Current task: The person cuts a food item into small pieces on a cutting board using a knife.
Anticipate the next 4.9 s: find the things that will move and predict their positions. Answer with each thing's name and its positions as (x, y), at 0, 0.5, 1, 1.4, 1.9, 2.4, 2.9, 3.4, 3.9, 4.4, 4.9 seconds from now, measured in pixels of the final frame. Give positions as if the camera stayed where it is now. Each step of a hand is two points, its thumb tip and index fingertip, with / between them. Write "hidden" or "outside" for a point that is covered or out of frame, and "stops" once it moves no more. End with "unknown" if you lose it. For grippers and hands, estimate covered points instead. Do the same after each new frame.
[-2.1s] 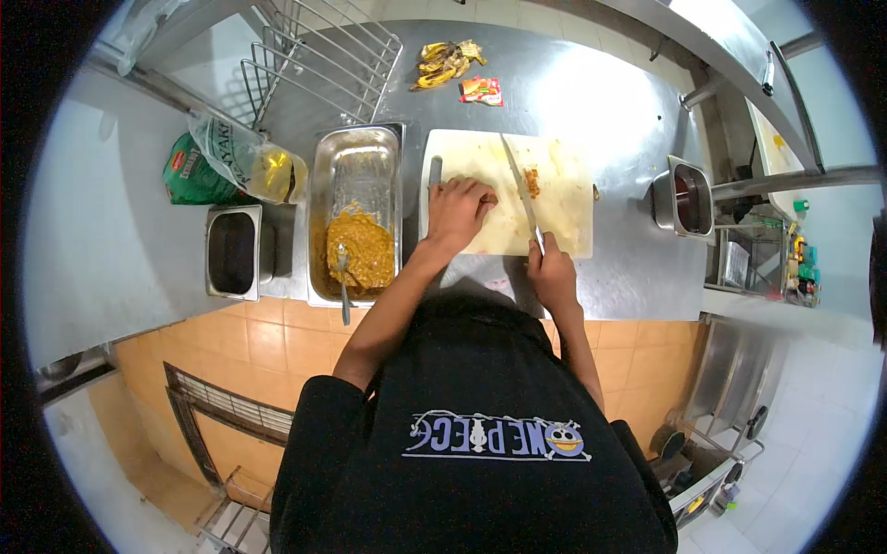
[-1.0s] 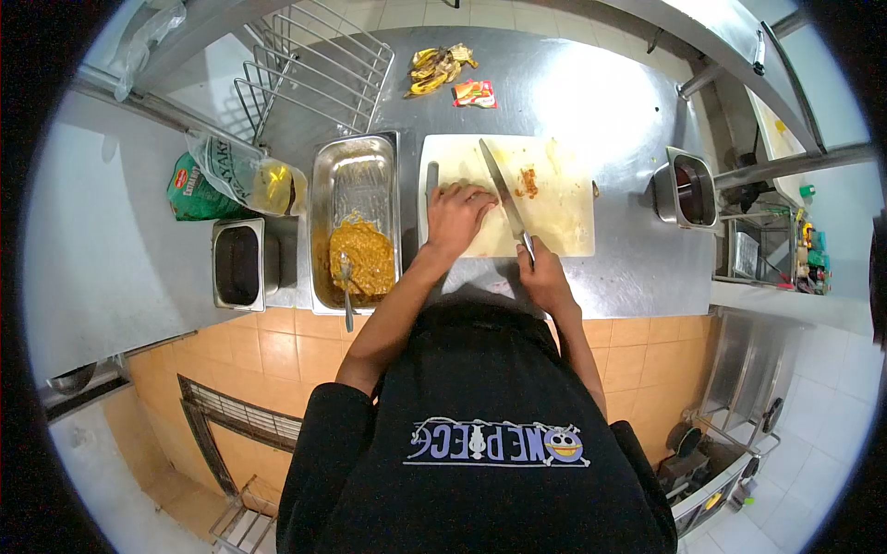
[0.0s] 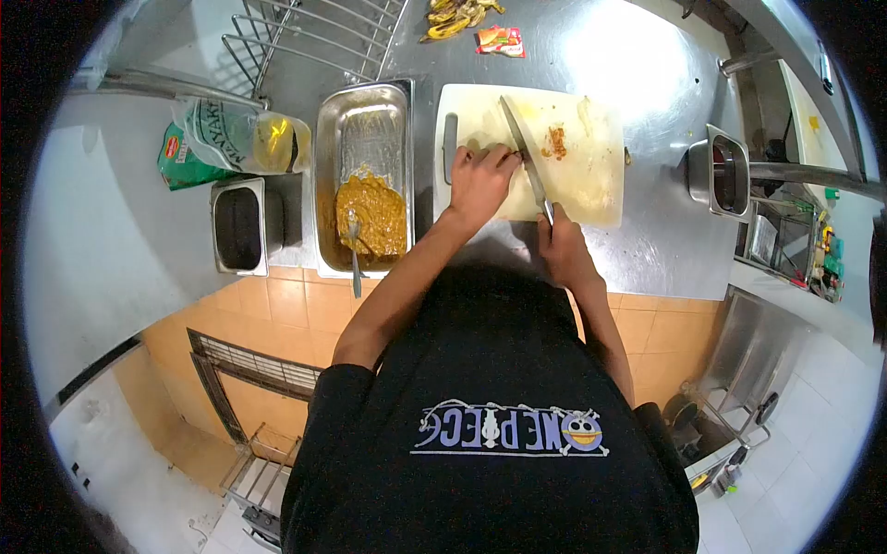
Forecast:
long kitchen knife: (529, 163) (529, 162) (530, 163) (529, 163) (524, 148) (554, 151) (535, 178) (553, 186) (548, 198) (556, 200) (548, 209)
left hand: (506, 167)/(515, 161) (508, 164)/(518, 160) (511, 164)/(514, 161) (513, 163)/(514, 161) (512, 163)/(514, 160) (512, 163)/(512, 161) (514, 163)/(513, 161) (508, 162)/(508, 160) (512, 160)/(509, 154) (513, 161)/(508, 157) (503, 161)/(497, 154)
right hand: (540, 217)/(548, 215) (540, 212)/(547, 211) (544, 217)/(549, 194) (545, 217)/(546, 177) (537, 201)/(537, 164) (559, 198)/(564, 159) (551, 224)/(551, 184) (559, 239)/(565, 202) (564, 253)/(570, 214) (568, 256)/(572, 217) (566, 263)/(569, 224)

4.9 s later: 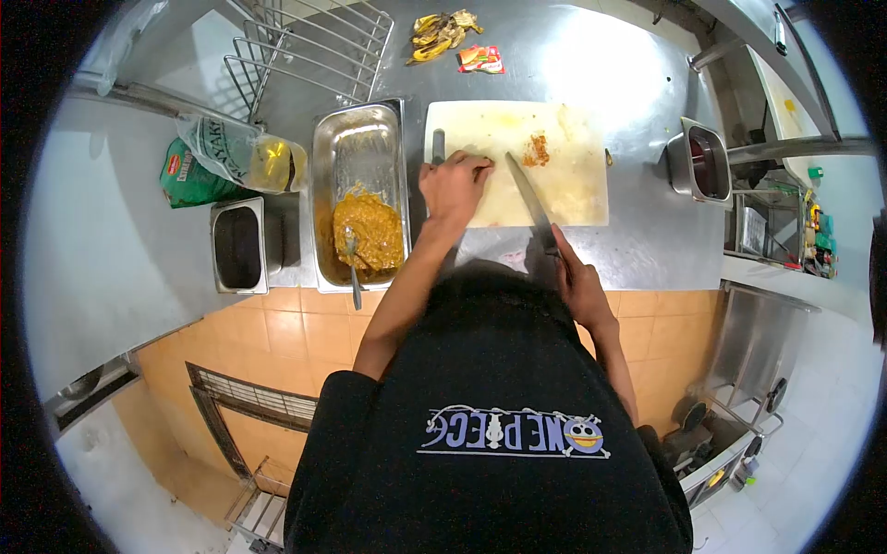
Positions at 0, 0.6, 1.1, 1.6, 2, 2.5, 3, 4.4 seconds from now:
long kitchen knife: (536, 212) (545, 192) (542, 199) (531, 194) (552, 194) (555, 180) (539, 197) (543, 189)
small brown food item: (488, 169) (488, 170) (503, 168) (475, 156) (488, 162) (500, 163) stops
left hand: (490, 170)/(484, 165) (487, 173)/(487, 168) (502, 172)/(501, 168) (476, 161)/(474, 153) (487, 167)/(485, 164) (499, 166)/(497, 162) (500, 166)/(499, 161) (502, 162)/(503, 156)
right hand: (559, 263)/(558, 224) (559, 249)/(563, 213) (560, 249)/(562, 211) (552, 253)/(554, 214) (566, 238)/(570, 204) (565, 243)/(570, 206) (557, 250)/(559, 213) (560, 253)/(564, 209)

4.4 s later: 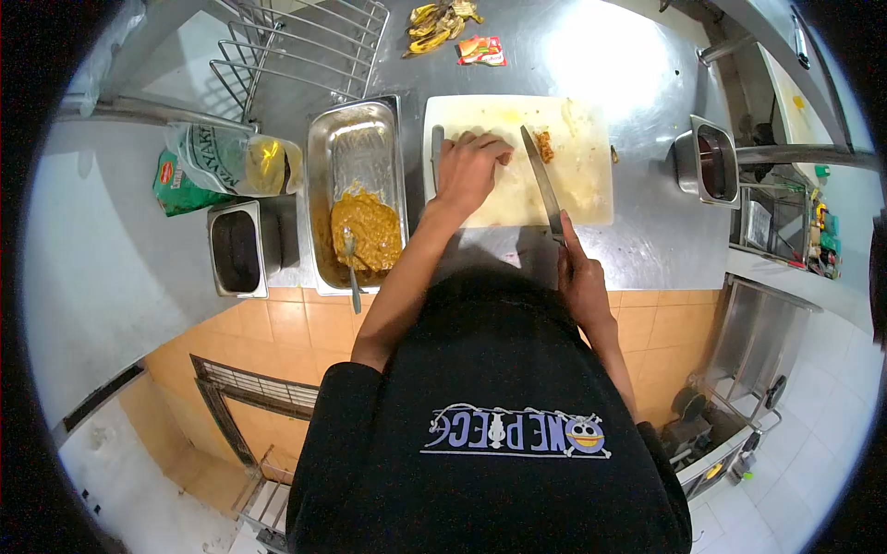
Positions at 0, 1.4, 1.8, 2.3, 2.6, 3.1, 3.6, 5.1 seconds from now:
long kitchen knife: (546, 190) (536, 199) (531, 190) (527, 157) (530, 164) (525, 176) (523, 173) (522, 141)
right hand: (562, 256)/(567, 212) (554, 266)/(553, 218) (546, 258)/(549, 211) (541, 205)/(540, 166) (546, 222)/(546, 184) (538, 234)/(540, 193) (535, 231)/(537, 192) (536, 193)/(535, 155)

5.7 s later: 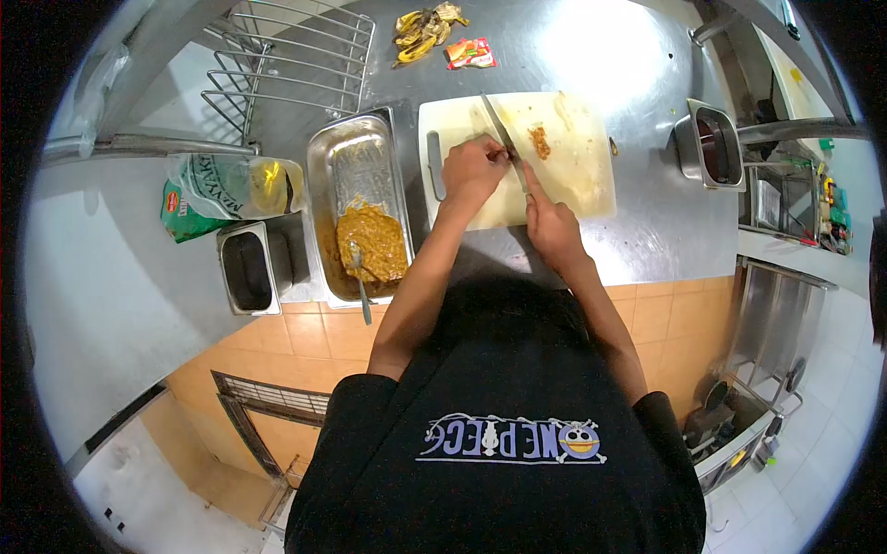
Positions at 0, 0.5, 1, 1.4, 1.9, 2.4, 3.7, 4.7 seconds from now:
long kitchen knife: (514, 154) (518, 167) (533, 182) (526, 181) (532, 192) (542, 204) (528, 185) (525, 175)
right hand: (530, 202)/(528, 162) (534, 215)/(530, 173) (550, 233)/(551, 192) (541, 228)/(538, 191) (545, 237)/(544, 197) (557, 255)/(556, 215) (546, 243)/(546, 199) (543, 224)/(540, 187)

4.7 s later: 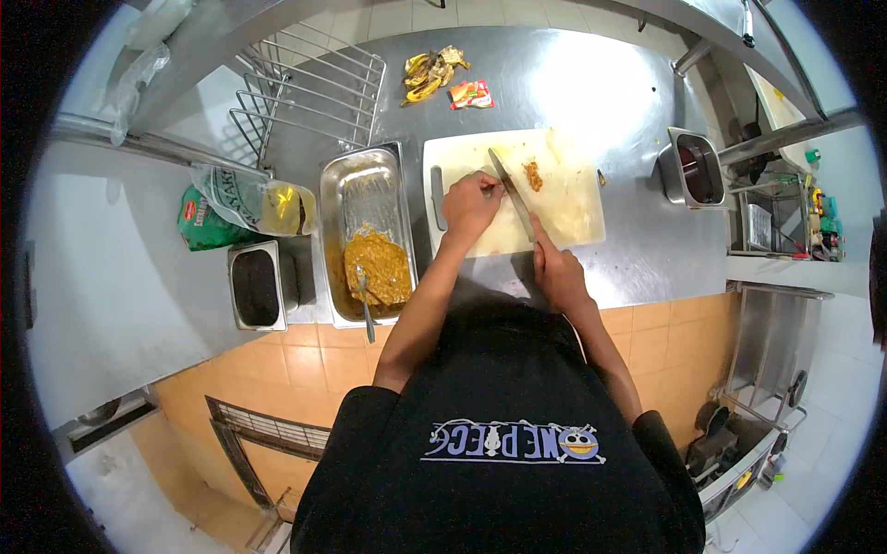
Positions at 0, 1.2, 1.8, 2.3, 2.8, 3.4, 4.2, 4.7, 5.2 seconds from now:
long kitchen knife: (520, 205) (510, 216) (535, 230) (541, 226) (531, 213) (521, 212) (517, 202) (528, 188) (523, 204)
small brown food item: (496, 187) (464, 180) (474, 188) (489, 183) stops
left hand: (501, 186)/(493, 185) (470, 187)/(462, 171) (480, 196)/(472, 178) (493, 194)/(490, 176) (498, 188)/(492, 183) stops
right hand: (537, 250)/(534, 215) (531, 263)/(529, 225) (557, 272)/(552, 239) (564, 271)/(561, 236) (547, 262)/(550, 228) (537, 264)/(536, 227) (530, 248)/(529, 212) (541, 232)/(541, 194) (537, 253)/(535, 216)

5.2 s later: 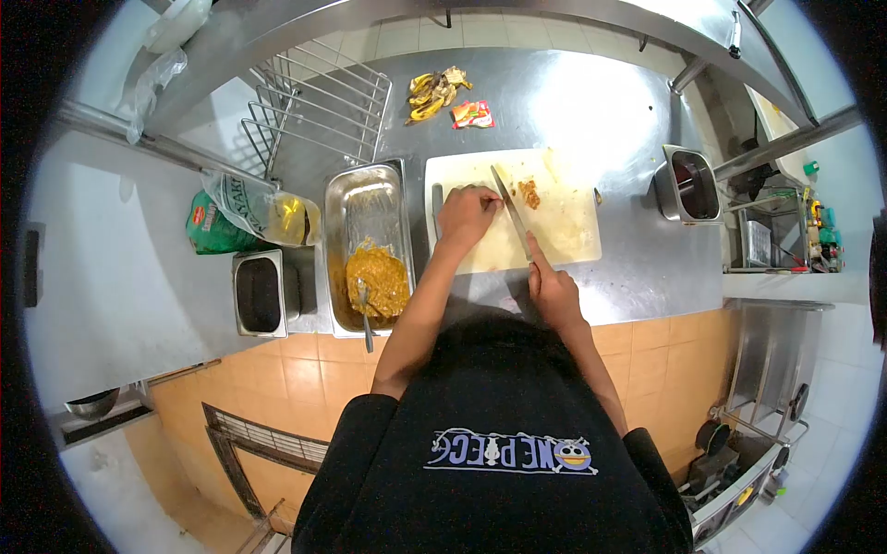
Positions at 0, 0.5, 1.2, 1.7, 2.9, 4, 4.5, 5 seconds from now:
right hand: (534, 269)/(532, 233) (534, 272)/(534, 235) (533, 265)/(530, 229) (538, 249)/(537, 213) (528, 268)/(530, 231) (529, 270)/(529, 233) (541, 259)/(542, 222) (532, 268)/(534, 229)

